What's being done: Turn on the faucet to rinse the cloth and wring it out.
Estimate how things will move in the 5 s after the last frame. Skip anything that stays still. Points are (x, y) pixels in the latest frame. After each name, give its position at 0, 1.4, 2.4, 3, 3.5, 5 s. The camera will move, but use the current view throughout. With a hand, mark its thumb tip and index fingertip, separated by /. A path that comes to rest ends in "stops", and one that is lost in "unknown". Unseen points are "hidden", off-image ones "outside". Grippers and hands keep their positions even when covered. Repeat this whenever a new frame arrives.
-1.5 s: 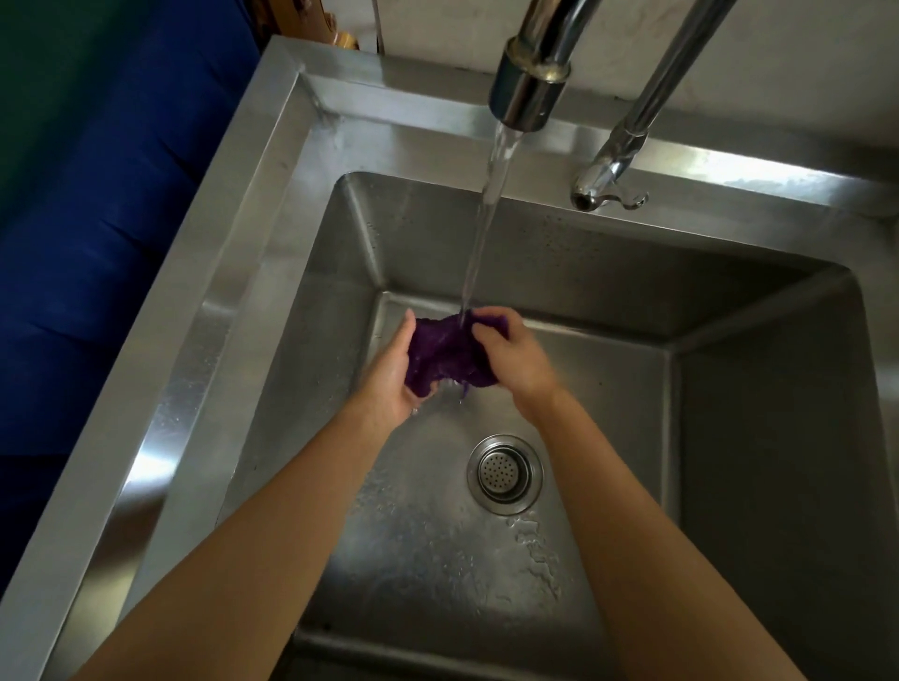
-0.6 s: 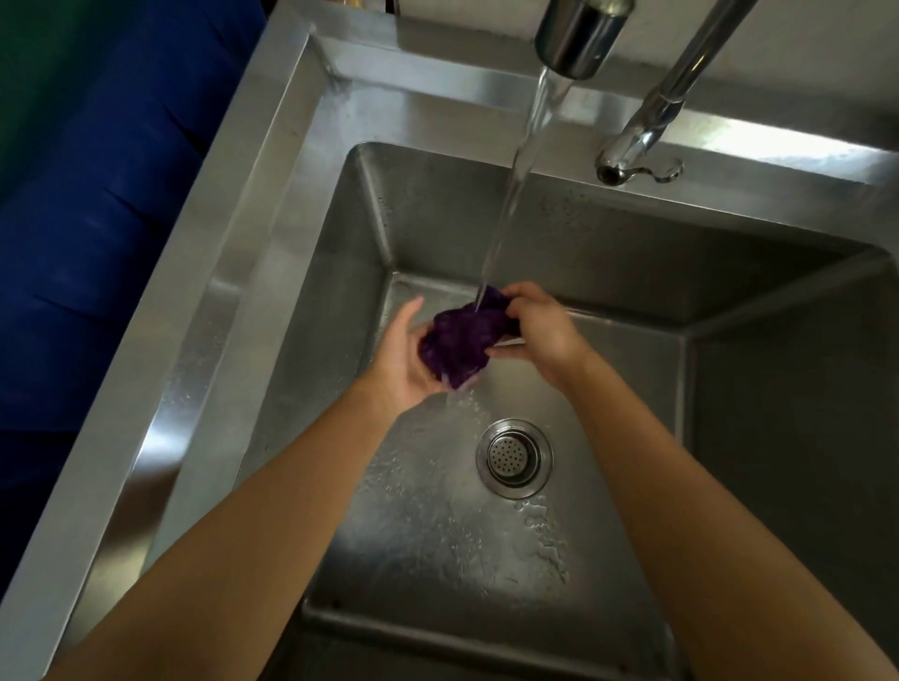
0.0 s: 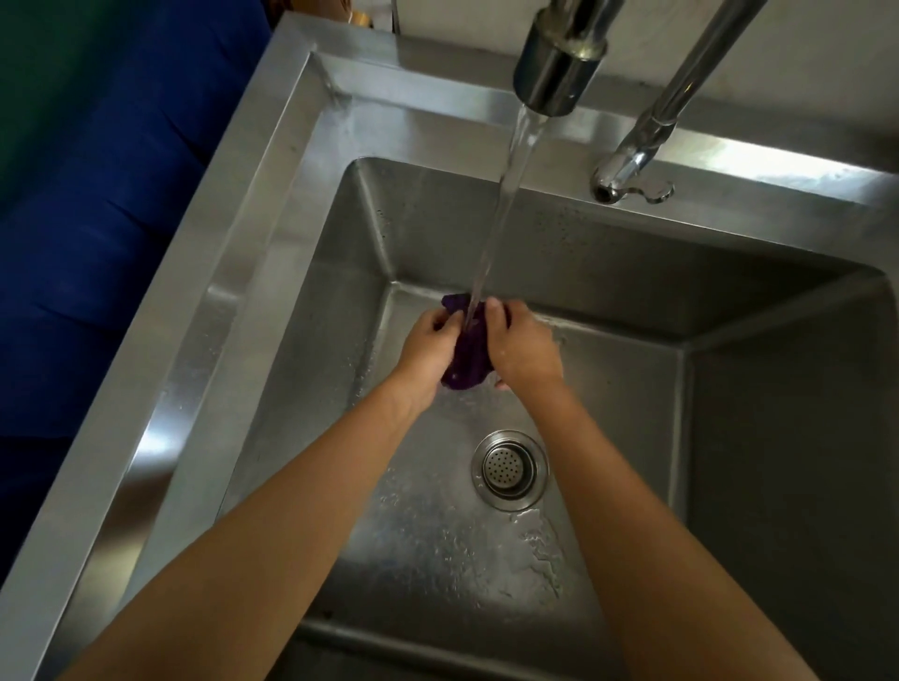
purple cloth: (469, 345) (480, 377) (473, 356) (481, 346) (487, 344) (559, 421)
chrome faucet handle: (653, 195) (653, 195) (653, 195) (681, 210) (640, 206) (654, 214)
left hand: (458, 311)/(467, 317) (468, 335)/(479, 358) (485, 321)/(487, 326) (489, 302)/(493, 315) (497, 274)/(505, 314) (546, 376)/(563, 408)
right hand: (487, 295)/(490, 315) (504, 325)/(503, 339) (505, 318)/(491, 330) (670, 170)/(610, 206) (667, 204)/(610, 222) (586, 381)/(577, 408)

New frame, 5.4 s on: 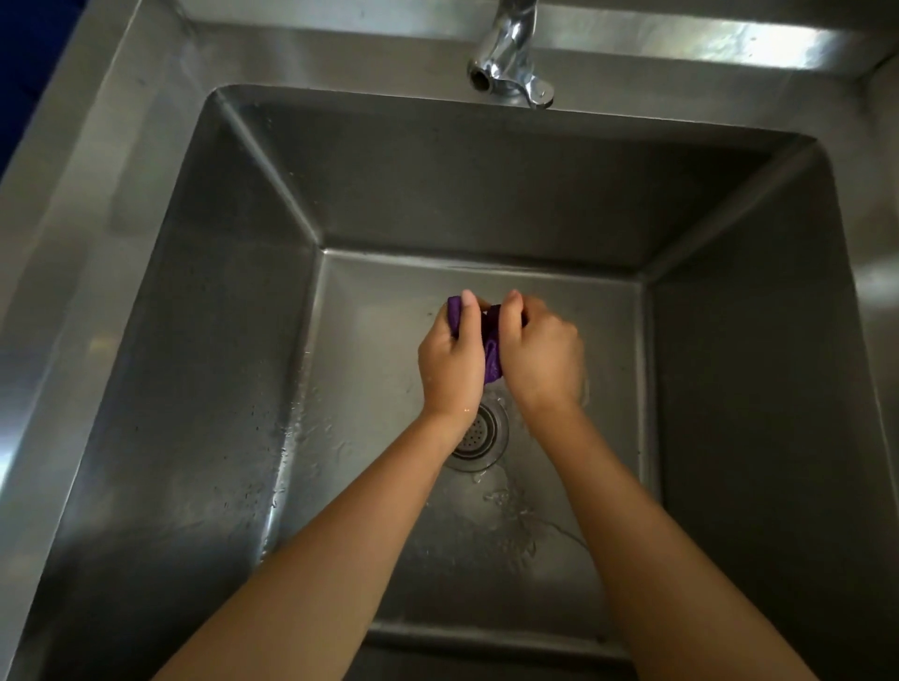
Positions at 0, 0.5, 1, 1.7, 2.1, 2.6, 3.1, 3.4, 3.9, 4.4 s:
purple cloth: (490, 338) (495, 334) (500, 339) (480, 333) (482, 327) (505, 333) (586, 321) (641, 295) (632, 314) (617, 378)
left hand: (466, 293)/(491, 318) (462, 287)/(488, 323) (483, 269)/(489, 326) (470, 300)/(485, 312) (453, 265)/(470, 324) (496, 242)/(488, 308) (610, 173)/(583, 259) (683, 125)/(628, 223) (695, 148)/(621, 246) (631, 219)/(618, 297)
right hand: (517, 287)/(510, 313) (470, 319)/(479, 291) (517, 283)/(508, 340) (452, 338)/(452, 287) (505, 290)/(494, 325) (530, 272)/(509, 315) (607, 230)/(552, 304) (654, 209)/(607, 297) (644, 272)/(608, 325) (666, 345)/(614, 344)

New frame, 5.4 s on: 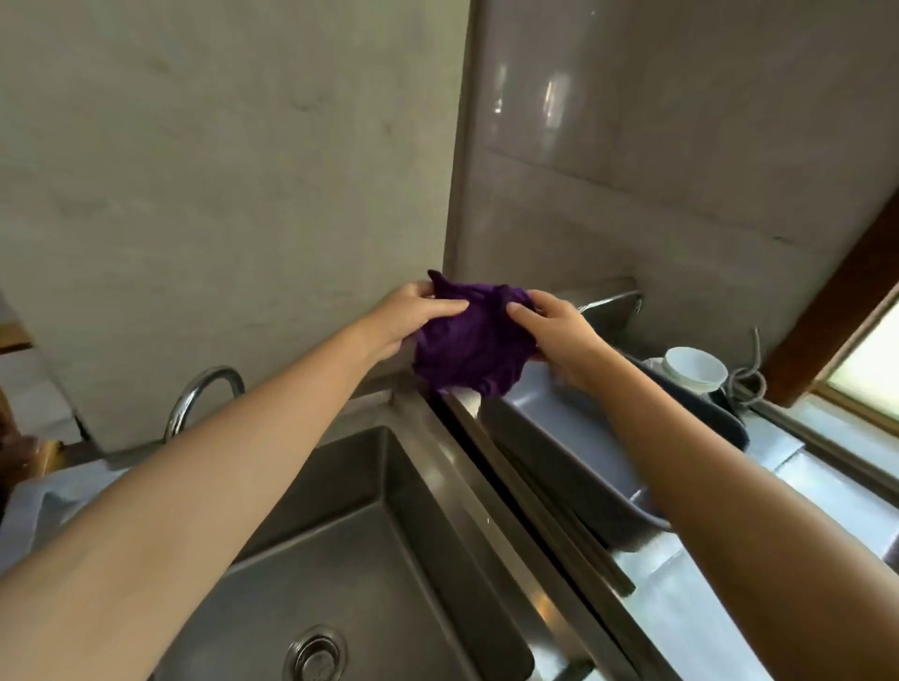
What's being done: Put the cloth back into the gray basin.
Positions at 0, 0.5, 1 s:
purple cloth: (473, 337) (576, 305) (587, 414)
left hand: (468, 309)/(468, 298) (586, 248)/(571, 234) (558, 384)/(557, 388)
right hand: (509, 305)/(499, 298) (605, 298)/(578, 316) (606, 395)/(604, 400)

